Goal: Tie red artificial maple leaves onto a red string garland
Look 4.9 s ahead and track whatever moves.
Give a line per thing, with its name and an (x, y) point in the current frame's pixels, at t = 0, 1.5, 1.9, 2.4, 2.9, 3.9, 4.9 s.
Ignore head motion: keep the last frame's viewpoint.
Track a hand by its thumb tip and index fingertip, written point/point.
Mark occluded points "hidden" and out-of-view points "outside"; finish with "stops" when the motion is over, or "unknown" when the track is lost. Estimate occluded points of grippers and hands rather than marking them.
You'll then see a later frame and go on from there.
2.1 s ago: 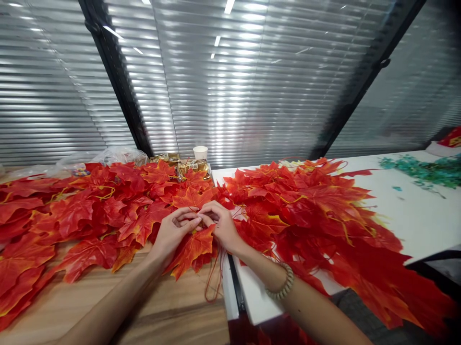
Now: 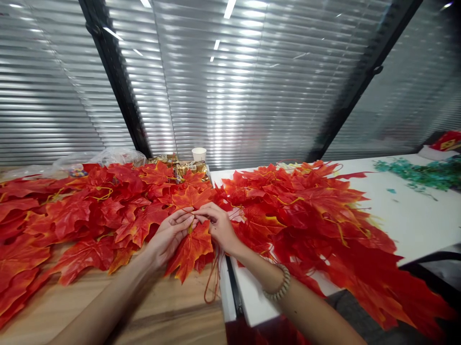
red garland string: (213, 276) (214, 282) (214, 283) (215, 284) stops
right hand: (199, 217)/(191, 216) (196, 220)/(189, 216) (197, 221)/(190, 217) (198, 222)/(190, 217) stops

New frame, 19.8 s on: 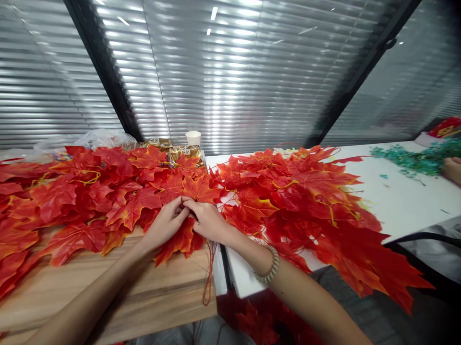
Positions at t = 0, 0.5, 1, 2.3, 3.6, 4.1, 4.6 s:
red-orange artificial maple leaf: (179, 240) (179, 240) (178, 240) (177, 224) (176, 231) (178, 229) (188, 205)
red garland string: (209, 274) (209, 274) (208, 276) (195, 263) (203, 255) (205, 244) (203, 244)
left hand: (192, 207)/(194, 207) (191, 207)/(194, 208) (192, 206)/(195, 206) (184, 197)/(179, 200) (187, 203)/(186, 198) (186, 202)/(185, 204) (180, 198)/(179, 201)
right hand: (195, 217)/(181, 206) (194, 218)/(180, 206) (194, 217)/(181, 206) (186, 206)/(178, 195) (192, 203)/(184, 202) (195, 196)/(190, 197) (194, 198)/(191, 185)

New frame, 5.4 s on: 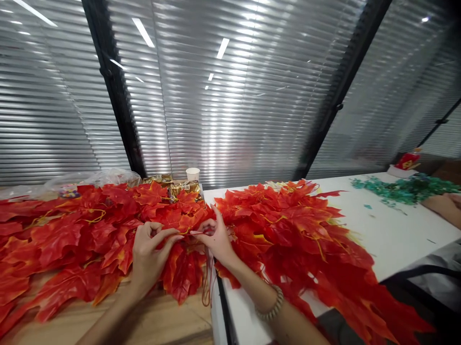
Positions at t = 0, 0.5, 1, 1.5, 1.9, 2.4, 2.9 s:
red-orange artificial maple leaf: (187, 224) (187, 215) stops
red garland string: (207, 278) (209, 281) (197, 292) (206, 288) (213, 273) (211, 274) (207, 279)
left hand: (176, 233)/(177, 232) (171, 234)/(176, 234) (168, 235)/(175, 233) (173, 242)/(182, 243) (168, 235)/(174, 230) stops
right hand: (192, 234)/(209, 206) (190, 239)/(205, 222) (199, 229)/(205, 214) (191, 247)/(200, 212) (197, 232)/(203, 205) (200, 228)/(197, 232) (202, 228)/(200, 235)

